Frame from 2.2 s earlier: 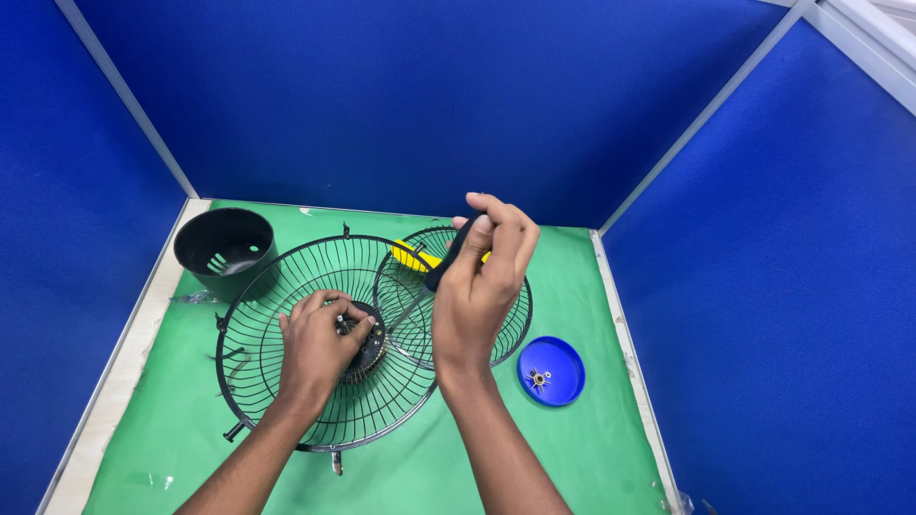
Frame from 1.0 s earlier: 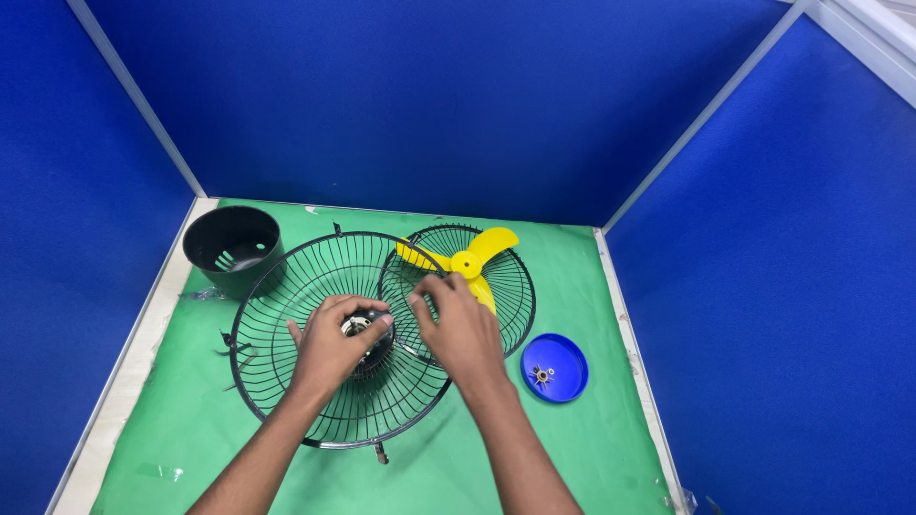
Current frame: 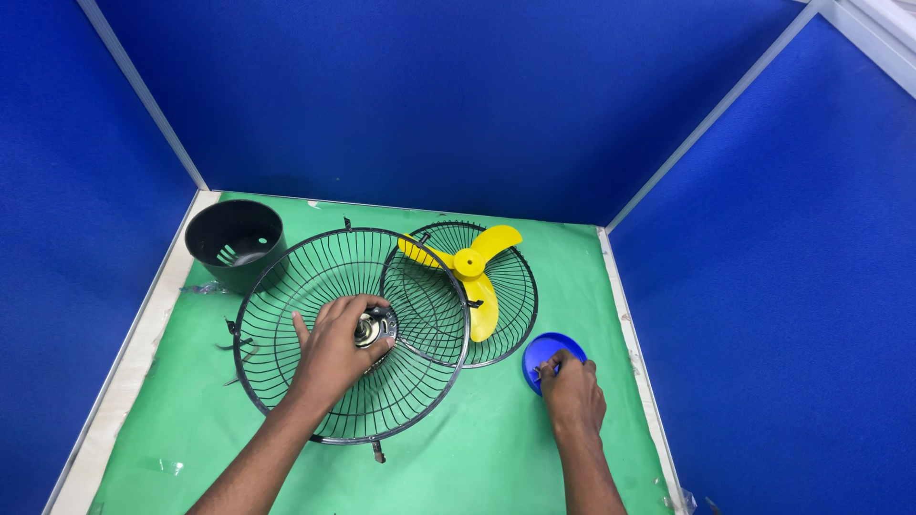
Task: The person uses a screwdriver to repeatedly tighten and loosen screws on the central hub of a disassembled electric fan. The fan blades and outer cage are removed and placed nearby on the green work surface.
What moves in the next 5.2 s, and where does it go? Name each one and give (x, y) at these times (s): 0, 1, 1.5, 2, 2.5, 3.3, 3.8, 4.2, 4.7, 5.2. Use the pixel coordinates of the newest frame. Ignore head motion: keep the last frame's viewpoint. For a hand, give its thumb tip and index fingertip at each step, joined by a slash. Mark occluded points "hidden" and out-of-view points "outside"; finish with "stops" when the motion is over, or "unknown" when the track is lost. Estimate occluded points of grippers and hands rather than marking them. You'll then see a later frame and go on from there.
black-handled screwdriver: (558, 368) (516, 308) (507, 356) (492, 289) (429, 267) (434, 283) (427, 288) (411, 287) stops
left hand: (392, 348)/(384, 310) (369, 340)/(353, 285) (355, 329)/(348, 311) (353, 331)/(358, 321) (374, 340)/(358, 297) (390, 349)/(325, 283) (391, 348)/(326, 283) (389, 348)/(324, 281) (393, 352)/(340, 280) (393, 353)/(336, 282)
right hand: (544, 366)/(553, 367) (485, 301)/(504, 292) (443, 327)/(474, 326) (472, 242)/(490, 198) (424, 245)/(450, 217) (435, 258)/(455, 236) (428, 261)/(449, 240) (394, 277)/(430, 225) (404, 283)/(412, 234) (405, 270)/(406, 231)

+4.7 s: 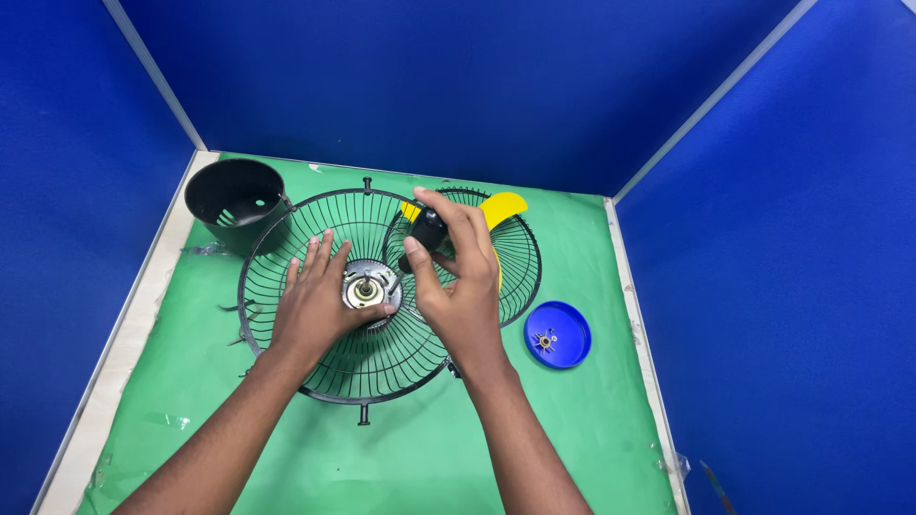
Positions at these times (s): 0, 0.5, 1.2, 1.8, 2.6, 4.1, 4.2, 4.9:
black-handled screwdriver: (414, 250) (410, 249) (393, 246) (404, 247) (409, 245) (396, 243) stops
left hand: (394, 317)/(341, 243) (395, 317)/(337, 244) (383, 321)/(331, 250) (379, 329)/(336, 251) stops
right hand: (408, 241)/(418, 189) (410, 227)/(411, 186) (379, 230)/(392, 194) (410, 214)/(416, 173) (422, 210)/(422, 172) (396, 214)/(401, 175) (401, 211)/(402, 170) (402, 211)/(406, 168)

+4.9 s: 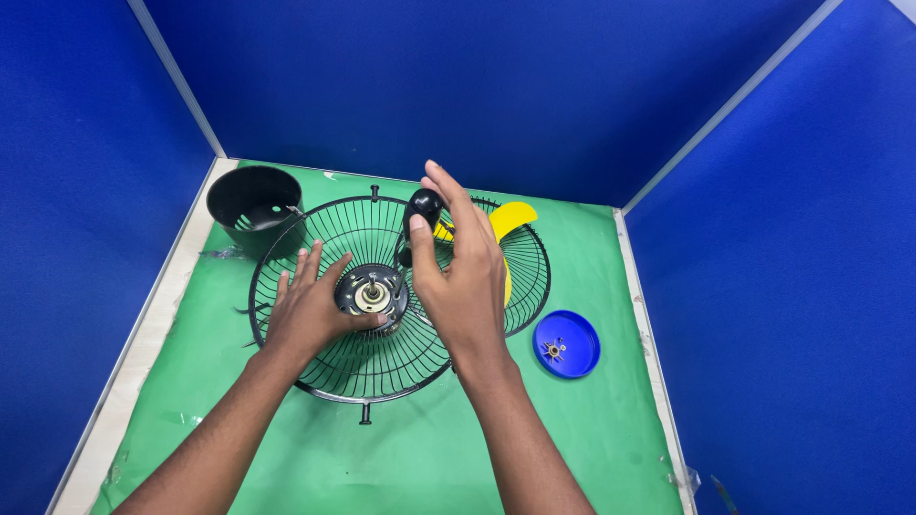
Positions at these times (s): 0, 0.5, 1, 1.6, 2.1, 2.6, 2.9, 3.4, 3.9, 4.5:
left hand: (387, 336)/(344, 257) (387, 336)/(344, 255) (388, 336)/(346, 257) (388, 335)/(344, 256) (393, 309)/(383, 284) (395, 313)/(387, 294) stops
right hand: (414, 216)/(418, 175) (406, 223)/(417, 187) (399, 227)/(412, 199) (414, 219)/(421, 177) (407, 221)/(408, 182) (401, 219)/(404, 190) (389, 227)/(399, 198) (391, 225)/(398, 178) (409, 218)/(413, 177) (401, 221)/(421, 198)

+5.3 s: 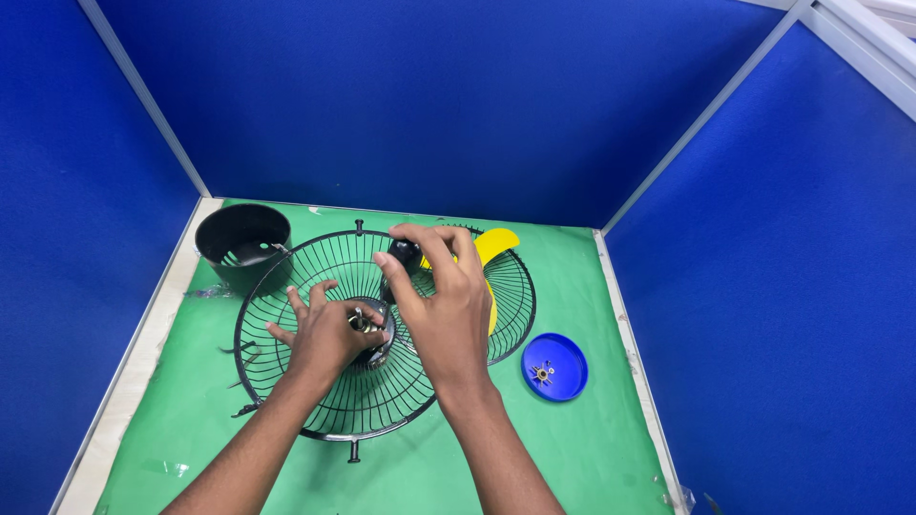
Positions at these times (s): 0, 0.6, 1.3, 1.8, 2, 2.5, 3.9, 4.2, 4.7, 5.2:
black-handled screwdriver: (392, 282) (391, 275) (399, 277) (443, 269) (447, 274) (446, 274) (448, 286) (448, 292) (439, 280) (423, 283)
left hand: (388, 343)/(376, 326) (386, 345)/(375, 326) (387, 343)/(374, 326) (385, 341)/(381, 328) (380, 333)/(377, 333) (372, 321)/(371, 331) (379, 326)/(372, 331) (379, 321)/(376, 324) (386, 339)/(382, 315) (389, 343)/(387, 308)
right hand: (386, 260)/(398, 232) (387, 259)/(402, 214) (404, 261)/(409, 219) (462, 242)/(472, 207) (473, 243)/(487, 207) (469, 241)/(482, 210) (470, 254)/(483, 224) (467, 259)/(480, 231) (456, 262)/(469, 234) (436, 265)/(445, 234)

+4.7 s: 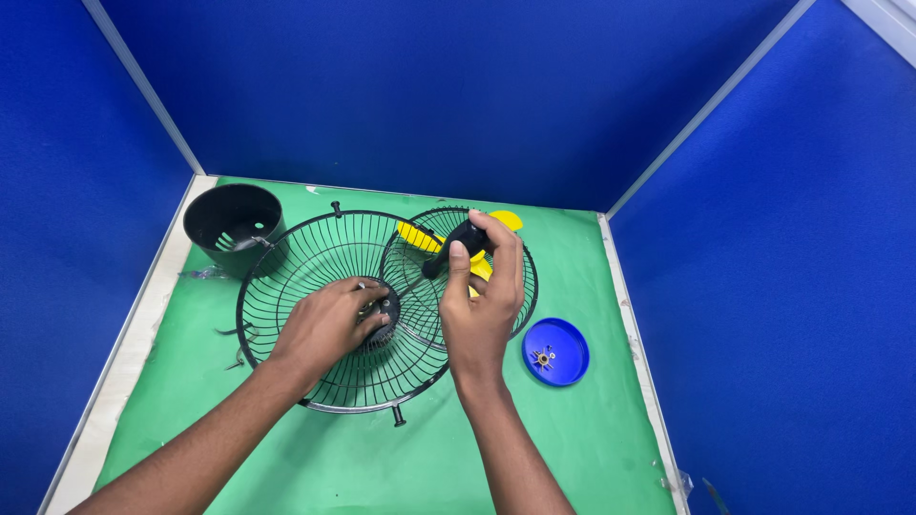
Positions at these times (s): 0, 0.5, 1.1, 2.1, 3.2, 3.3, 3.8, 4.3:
black-handled screwdriver: (439, 260) (423, 264) (423, 265) (392, 256) (405, 248) (404, 249) (402, 249) (394, 252)
right hand: (458, 242)/(471, 213) (436, 245)/(446, 214) (432, 244)/(448, 214) (387, 242)/(389, 207) (409, 225)/(422, 181) (408, 224)/(419, 185) (398, 230)/(412, 204) (388, 231)/(397, 204)

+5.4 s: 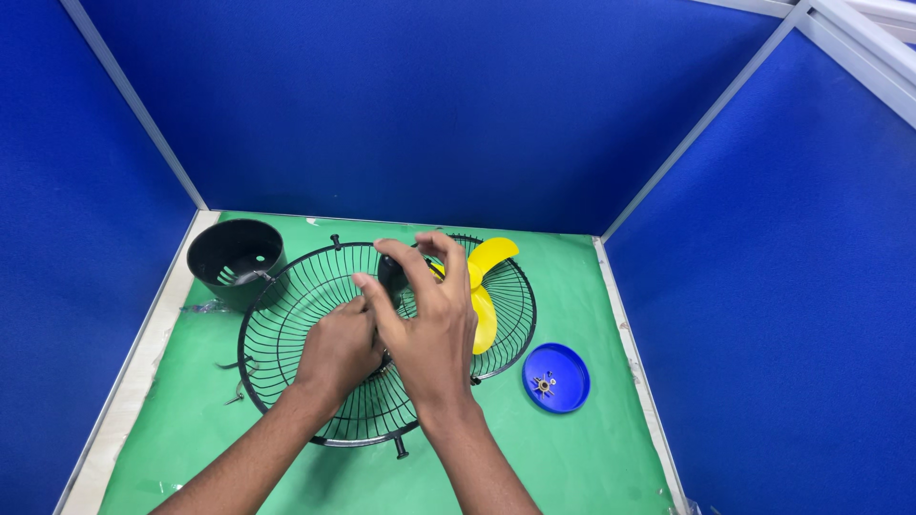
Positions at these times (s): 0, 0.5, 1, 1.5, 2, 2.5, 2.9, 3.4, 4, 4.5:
black-handled screwdriver: (389, 286) (388, 283) (456, 284) (454, 303) (472, 305) (470, 305) (469, 307) (463, 295) (422, 303) (425, 303)
left hand: (381, 333)/(375, 327) (387, 337)/(373, 331) (385, 341)/(375, 317) (389, 327)/(395, 328) (387, 335)/(388, 337) (383, 324)/(387, 324) (391, 328)/(396, 325) (382, 340)/(384, 335) (388, 348)/(383, 338) (389, 350)/(378, 317)
right hand: (373, 275)/(384, 245) (379, 274)/(383, 242) (476, 243)/(479, 216) (480, 256)/(483, 234) (507, 261)/(511, 239) (503, 262)/(508, 240) (502, 264)/(505, 243) (487, 260)/(496, 238) (427, 277)/(446, 252) (423, 281)/(451, 250)

